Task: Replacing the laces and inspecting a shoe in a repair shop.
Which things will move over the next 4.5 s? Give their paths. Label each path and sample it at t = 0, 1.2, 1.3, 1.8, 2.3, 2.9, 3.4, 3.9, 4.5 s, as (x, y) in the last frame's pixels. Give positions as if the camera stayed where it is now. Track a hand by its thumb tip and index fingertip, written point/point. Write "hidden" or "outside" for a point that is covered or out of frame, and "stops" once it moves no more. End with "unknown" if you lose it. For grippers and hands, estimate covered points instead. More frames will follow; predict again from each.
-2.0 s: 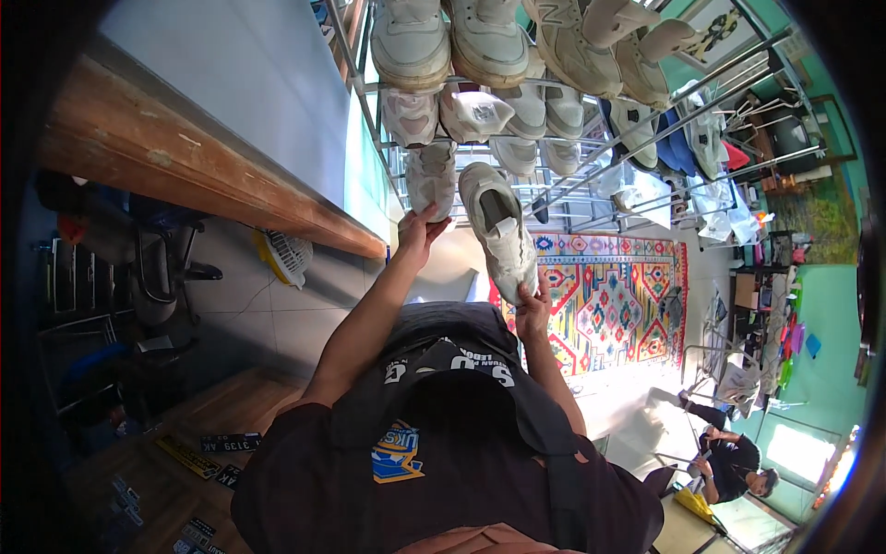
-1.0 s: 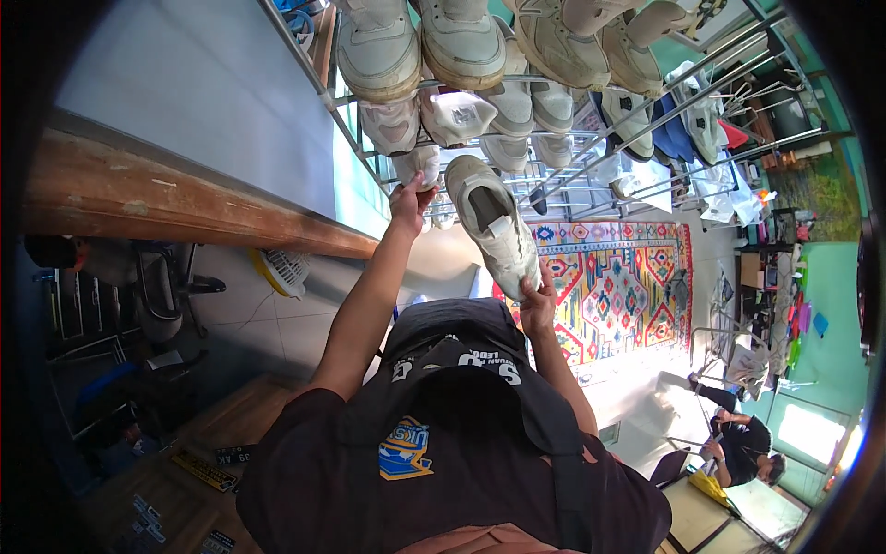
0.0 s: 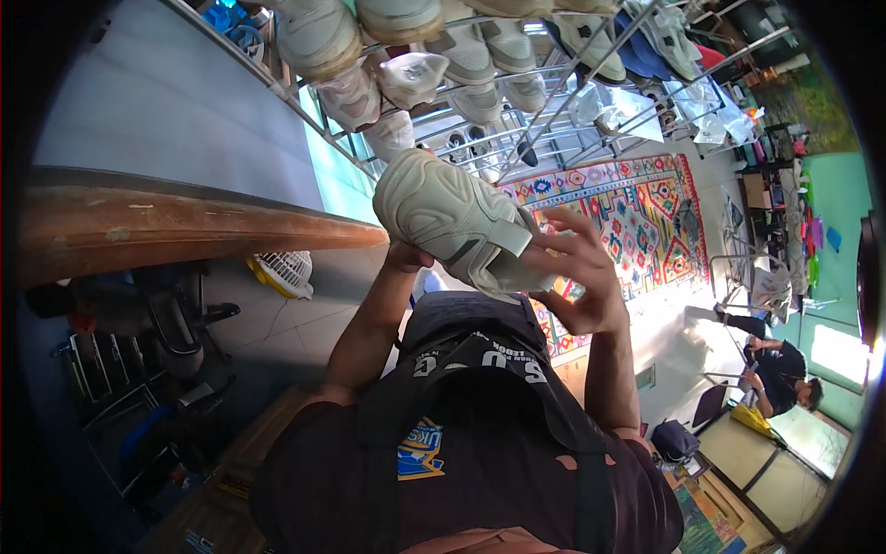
white sneaker without laces: (454, 219) (628, 322) (624, 323) (611, 316) (610, 325) (597, 317) (587, 301) (582, 294) (584, 278)
left hand: (425, 255)/(426, 153) (624, 373)/(619, 289) (623, 373)/(617, 289) (611, 374)/(609, 272) (610, 371)/(600, 278) (604, 362)/(586, 271) (599, 336)/(564, 248) (595, 325)/(555, 241) (587, 311)/(544, 228)
right hand: (544, 283)/(536, 255) (616, 345)/(619, 311) (613, 348)/(615, 315) (581, 344)/(573, 318) (582, 353)/(573, 329) (579, 343)/(569, 319) (596, 319)/(594, 298) (600, 304)/(595, 296) (653, 278)/(639, 279)

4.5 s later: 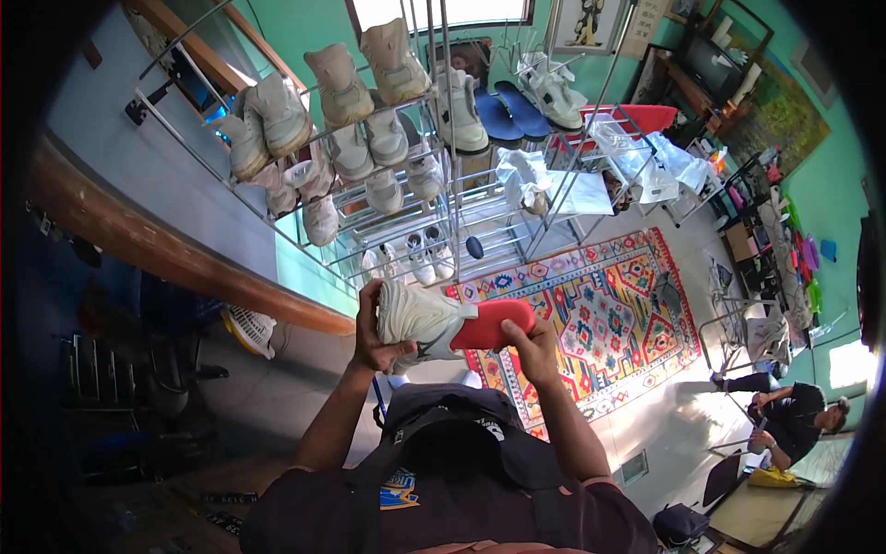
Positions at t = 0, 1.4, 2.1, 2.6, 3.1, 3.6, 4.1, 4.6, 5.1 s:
white sneaker without laces: (419, 320) (309, 359) (276, 392) (289, 387) (311, 413) (312, 412) (297, 402) (323, 318) (438, 312)
gray insole with red underside: (491, 324) (358, 379) (394, 257) (379, 255) (401, 235) (391, 228) stops
left hand: (418, 348)/(384, 279) (251, 356)/(266, 326) (228, 398)/(236, 379) (243, 404)/(243, 380) (267, 439)/(266, 418) (268, 437)/(269, 415) (252, 420)/(251, 394) (283, 321)/(301, 298) (334, 232)/(348, 237)
right hand: (508, 319)/(499, 324) (415, 402)/(394, 397) (439, 284)/(439, 277) (420, 275)/(415, 271) (429, 246)/(428, 243) (418, 237)/(420, 240) (413, 244)/(425, 242) (362, 328)/(359, 336) (454, 350)/(454, 343)

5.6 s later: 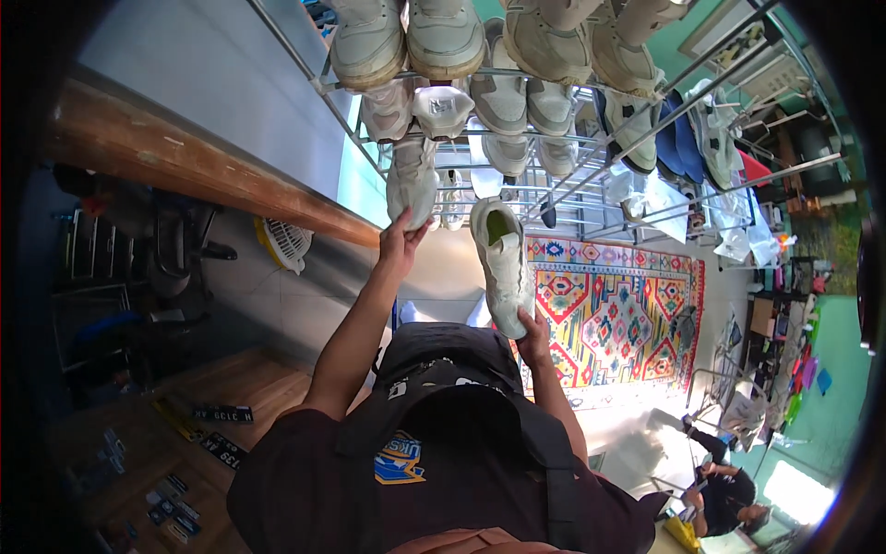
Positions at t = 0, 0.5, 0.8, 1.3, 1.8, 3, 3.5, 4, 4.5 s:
white sneaker without laces: (504, 267) (482, 209) (467, 183) (460, 160) (453, 162) (458, 150) stops
white sneaker with laces: (411, 183) (369, 264) (343, 285) (321, 289) (327, 289) (331, 288) (377, 285) (440, 324) (592, 387)
left hand: (409, 210)/(415, 210) (368, 325)/(375, 317) (353, 343)/(358, 336) (335, 346)/(343, 339) (340, 348)/(348, 342) (341, 347)/(348, 340) (354, 329)/(369, 310) (415, 289)/(440, 289) (556, 329)/(572, 315)
right hand: (523, 310)/(517, 297) (504, 251)/(504, 236) (489, 213)/(496, 203) (465, 164)/(477, 159) (471, 162)/(465, 161) (480, 177)/(477, 189) (444, 249)/(417, 245) (505, 296)/(507, 285) (599, 361)/(616, 355)

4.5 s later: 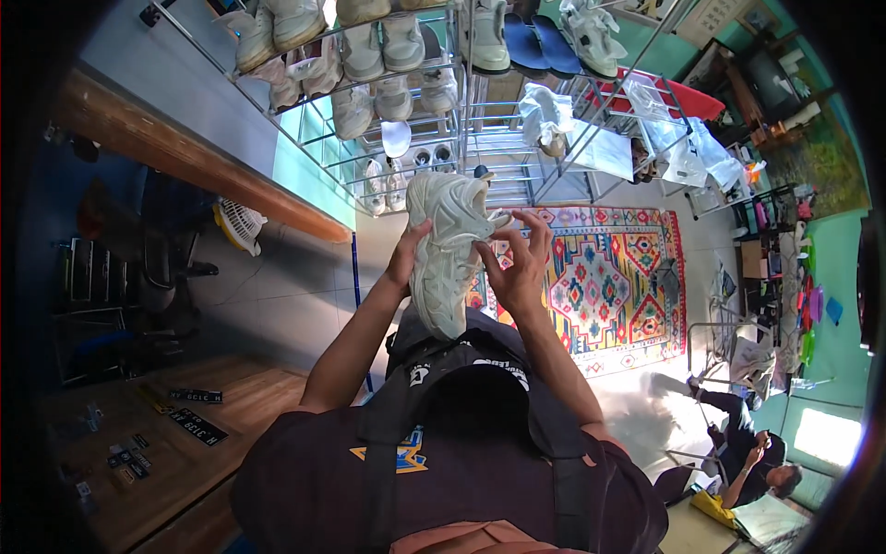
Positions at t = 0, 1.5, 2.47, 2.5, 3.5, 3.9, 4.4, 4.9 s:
white sneaker with laces: (447, 249) (481, 264) (475, 269) (478, 270) (464, 268) stops
left hand: (428, 221)/(453, 215) (470, 238)/(495, 232) (468, 237)/(493, 233) (470, 237)/(494, 233) (431, 236)/(465, 233) (428, 236)/(460, 231) (422, 239)/(451, 231) (421, 239)/(457, 228)
right hand: (483, 248)/(496, 233) (550, 264)/(543, 252) (521, 272)/(520, 262) (527, 272)/(526, 263) (533, 251)/(530, 240) (520, 266)/(519, 257) (517, 296)/(512, 292) (519, 258)/(524, 240)

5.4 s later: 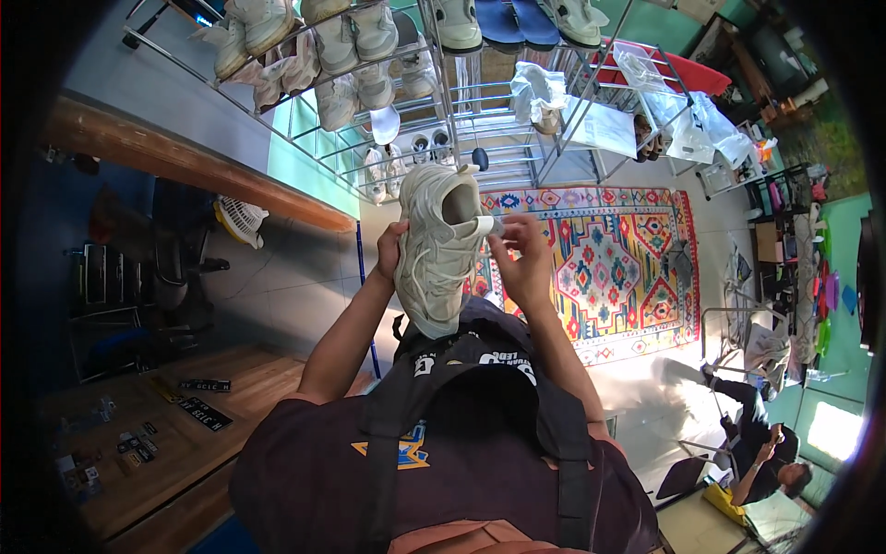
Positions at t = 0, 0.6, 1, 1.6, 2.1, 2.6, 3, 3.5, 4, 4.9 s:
white sneaker with laces: (438, 249) (437, 250) (441, 250) (442, 251) (444, 253) (470, 221) (502, 167) (583, 165) (632, 203) (629, 203)
left hand: (403, 221)/(438, 212) (409, 218)/(442, 212) (418, 216)/(451, 212) (417, 217)/(449, 214) (412, 220)/(439, 215) (451, 184)/(487, 191) (482, 139)/(497, 132) (563, 135)/(585, 136) (610, 167)/(630, 166) (603, 169)/(623, 158)
right hand: (491, 237)/(497, 218) (514, 257)/(503, 250) (468, 250)/(465, 239) (463, 250)/(464, 245) (556, 250)/(557, 251) (496, 226)/(499, 218) (597, 216)/(600, 216) (610, 180)/(617, 169) (661, 195)/(664, 188) (703, 187)/(704, 175)

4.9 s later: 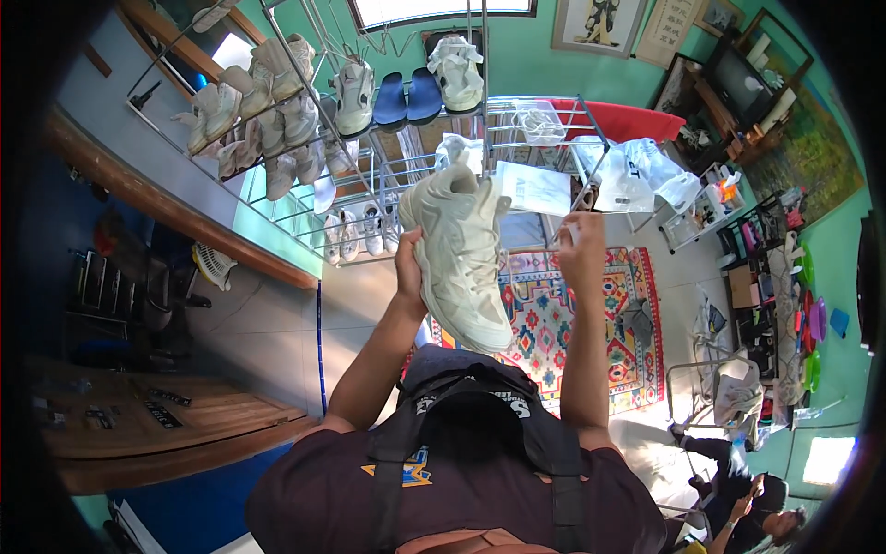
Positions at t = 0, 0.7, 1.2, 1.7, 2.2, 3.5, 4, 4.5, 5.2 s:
white sneaker with laces: (460, 256) (415, 155) (432, 184) (358, 202) (303, 250) (274, 269) (273, 249) (261, 231) (253, 239)
off-white insole: hidden hidden hidden hidden (265, 65) (327, 44) (324, 52) (293, 78) outside
left hand: (421, 228)/(456, 215) (391, 176)/(386, 147) (413, 226)/(416, 149) (331, 225)/(345, 174) (281, 278)/(281, 228) (254, 299)/(247, 274) (248, 273)/(249, 249) (237, 251)/(244, 226) (232, 255)/(241, 228)
right hand: (569, 230)/(566, 216) (553, 238)/(551, 233) (488, 199)/(492, 193) (394, 302)/(402, 294) (303, 327)/(299, 326) (353, 56)/(362, 45) (355, 77)/(356, 71) (368, 134)/(369, 127) outside

